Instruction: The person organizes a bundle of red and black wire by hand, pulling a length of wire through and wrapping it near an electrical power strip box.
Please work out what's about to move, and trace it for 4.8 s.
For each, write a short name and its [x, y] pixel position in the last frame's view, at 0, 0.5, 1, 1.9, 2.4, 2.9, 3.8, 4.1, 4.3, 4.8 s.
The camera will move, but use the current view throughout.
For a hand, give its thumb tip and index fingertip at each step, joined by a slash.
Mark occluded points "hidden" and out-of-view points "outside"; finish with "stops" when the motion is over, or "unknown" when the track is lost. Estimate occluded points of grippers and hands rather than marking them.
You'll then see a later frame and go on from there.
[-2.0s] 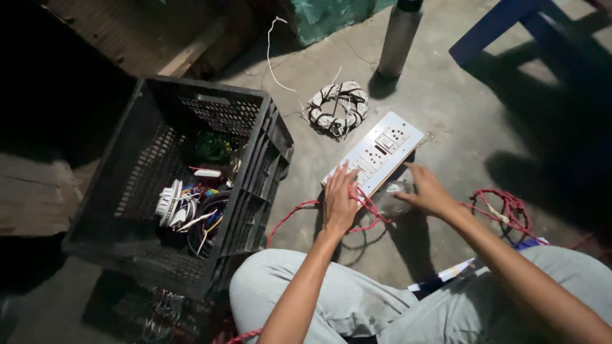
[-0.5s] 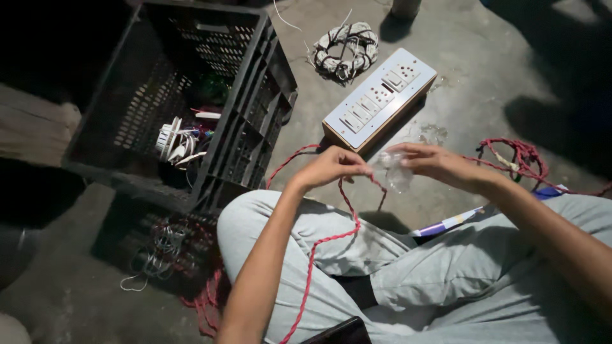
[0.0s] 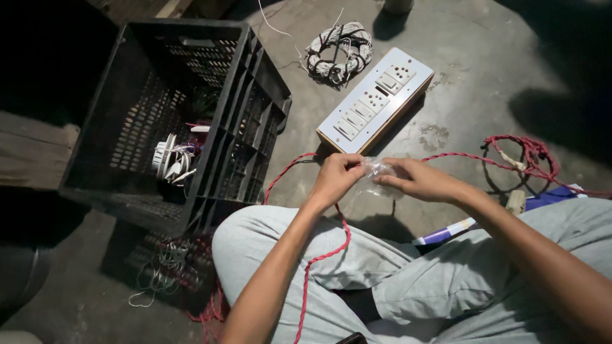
red and black twisted wire: [344, 222] [356, 136] [370, 140] [248, 224] [312, 226] [280, 220] [335, 162] [308, 201] [303, 208] [342, 222]
clear plastic wrapper: [379, 176] [425, 136] [425, 152] [277, 240] [323, 235] [373, 194] [375, 184] [365, 208] [375, 203] [379, 189]
left hand: [365, 169]/[366, 169] [321, 136]/[321, 137] [369, 169]/[370, 158] [207, 240]/[200, 227] [293, 209]/[286, 238] [117, 253]/[126, 266] [319, 166]/[321, 162] [218, 212]/[219, 209] [205, 246]/[210, 240] [338, 255]/[325, 247]
right hand: [381, 182]/[379, 178] [437, 150]/[429, 142] [425, 156]/[412, 152] [304, 230]/[289, 210] [339, 234]/[333, 219] [384, 199]/[384, 188] [383, 188]/[390, 175] [383, 210]/[370, 192] [385, 201]/[372, 185] [389, 189]/[374, 185]

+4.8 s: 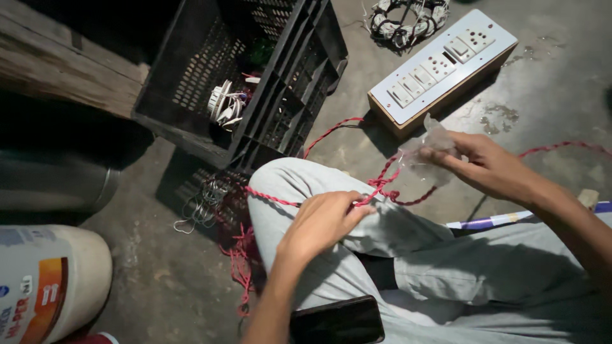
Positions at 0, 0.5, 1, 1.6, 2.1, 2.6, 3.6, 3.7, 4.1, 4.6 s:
red and black twisted wire: [381, 186] [391, 186] [382, 173] [400, 175] [379, 139] [374, 137] [402, 171] [402, 171] [397, 170] [414, 177]
clear plastic wrapper: [427, 146] [444, 168] [444, 168] [444, 168] [444, 168] [444, 168] [444, 168] [444, 168] [430, 185] [379, 159]
left hand: [370, 216]/[358, 207] [370, 204]/[369, 200] [372, 187]/[372, 178] [425, 204]/[429, 194] [349, 142]/[351, 129] [321, 151]/[319, 145] [388, 183]/[388, 179] [388, 180]/[387, 178] [374, 156]/[383, 172] [374, 146]/[373, 182]
right hand: [438, 160]/[422, 156] [446, 137]/[474, 94] [415, 192]/[421, 182] [427, 166]/[429, 166] [422, 212]/[411, 200] [457, 201]/[446, 191] [439, 162]/[456, 152] [428, 184]/[451, 161] [436, 198]/[423, 190] [388, 208]/[354, 190]

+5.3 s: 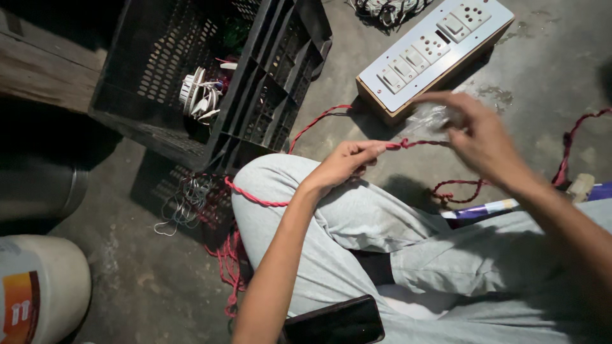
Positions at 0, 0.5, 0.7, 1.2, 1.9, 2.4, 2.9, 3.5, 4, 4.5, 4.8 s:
red and black twisted wire: [402, 144] [389, 141] [381, 130] [386, 137] [394, 137] [390, 145] [387, 155] [373, 125] [372, 150] [376, 142] [378, 141]
clear plastic wrapper: [428, 120] [410, 131] [413, 124] [395, 114] [425, 117] [405, 153] [404, 171] [423, 126] [429, 142] [436, 162] [428, 163]
left hand: [379, 149]/[391, 149] [372, 141]/[386, 140] [363, 134]/[376, 132] [375, 136]/[382, 138] [369, 133]/[389, 133] [382, 145]/[396, 144] [383, 151]/[397, 150] [355, 123]/[363, 117] [361, 127]/[369, 121] stops
right hand: [447, 138]/[417, 107] [426, 153]/[404, 129] [415, 137]/[411, 125] [408, 148]/[401, 119] [412, 144]/[406, 125] [399, 154]/[389, 147] [395, 163]/[394, 178] [417, 149]/[424, 113] [399, 189]/[397, 180] [427, 152]/[419, 169] [410, 166]/[421, 154]

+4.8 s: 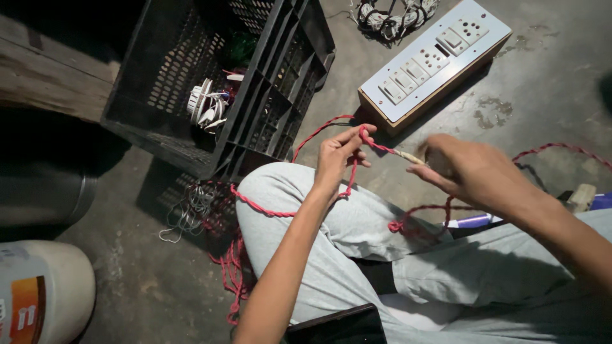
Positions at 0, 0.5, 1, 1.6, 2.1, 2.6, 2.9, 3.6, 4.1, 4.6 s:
red and black twisted wire: [381, 148] [377, 161] [403, 145] [393, 165] [402, 133] [405, 136] [404, 160] [398, 166] [401, 159] [366, 173]
clear plastic wrapper: [435, 178] [427, 177] [448, 147] [422, 214] [485, 104] [556, 43] [411, 144] [401, 167] [404, 157] [399, 161]
left hand: [362, 136]/[373, 130] [374, 145]/[386, 137] [398, 164]/[403, 159] [394, 161]/[402, 156] [390, 154]/[399, 158] [382, 162]/[384, 159] [388, 172]/[397, 164] [391, 164]/[392, 162] [397, 162]/[389, 166] [335, 189]/[333, 200]
right hand: [413, 173]/[424, 161] [404, 186]/[403, 192] [442, 116]/[432, 127] [399, 191]/[407, 207] [474, 97]/[471, 104] [551, 66]/[572, 17] [421, 147]/[390, 134] [406, 178]/[397, 164] [413, 158]/[407, 149] [404, 169]/[398, 149]

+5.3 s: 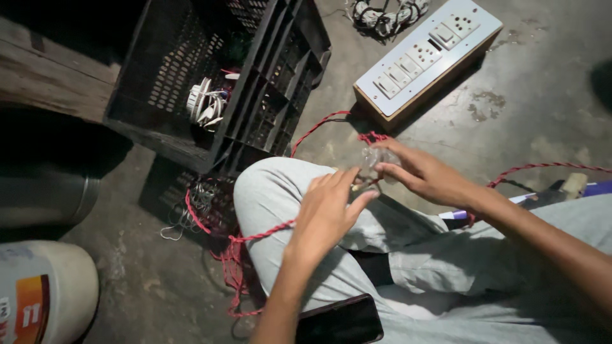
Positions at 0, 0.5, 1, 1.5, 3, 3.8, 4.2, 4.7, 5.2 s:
red and black twisted wire: [371, 182] [401, 171] [396, 166] [391, 142] [389, 115] [414, 122] [400, 121] [393, 111] [427, 135]
clear plastic wrapper: [379, 160] [423, 146] [417, 161] [419, 148] [436, 120] [412, 157] [440, 123] [442, 118] [451, 104]
left hand: [369, 192]/[359, 171] [389, 190]/[385, 201] [381, 186]/[390, 179] [386, 149]/[396, 139] [379, 126]/[378, 118] [424, 143]/[432, 126] [390, 117]/[384, 92] [383, 125]/[393, 127] [436, 157]/[435, 160]
right hand: [385, 170]/[372, 148] [425, 149]/[433, 141] [413, 179]/[417, 171] [411, 162]/[406, 155] [417, 123]/[412, 120] [409, 171]/[399, 159] [419, 134]/[409, 135] [416, 137]/[418, 121] [449, 112]/[444, 93]

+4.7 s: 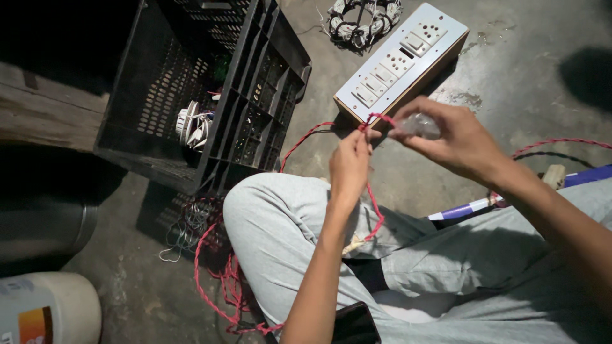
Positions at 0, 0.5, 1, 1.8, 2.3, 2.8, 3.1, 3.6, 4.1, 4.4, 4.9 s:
red and black twisted wire: [371, 121] [405, 143] [381, 130] [378, 160] [421, 165] [390, 138] [385, 142] [386, 147] [379, 152] [378, 156] [385, 152]
clear plastic wrapper: [417, 126] [426, 111] [403, 162] [414, 173] [441, 126] [433, 127] hidden hidden hidden hidden [423, 146]
left hand: [364, 134]/[375, 136] [416, 164]/[416, 166] [384, 136]/[395, 152] [364, 147]/[373, 155] [423, 194]/[417, 206] [377, 149]/[369, 169] [374, 148]/[371, 166] [377, 147]/[363, 165] [366, 144]/[391, 162] [363, 153]/[386, 166] [373, 156]/[381, 157]
right hand: [393, 146]/[394, 130] [424, 119]/[418, 101] [396, 173]/[390, 161] [402, 188]/[393, 177] [417, 137]/[420, 139] [414, 140]/[415, 136] [409, 132]/[392, 109] [402, 160]/[383, 135] [401, 147]/[388, 129] [402, 139]/[396, 131] [402, 144]/[408, 163]

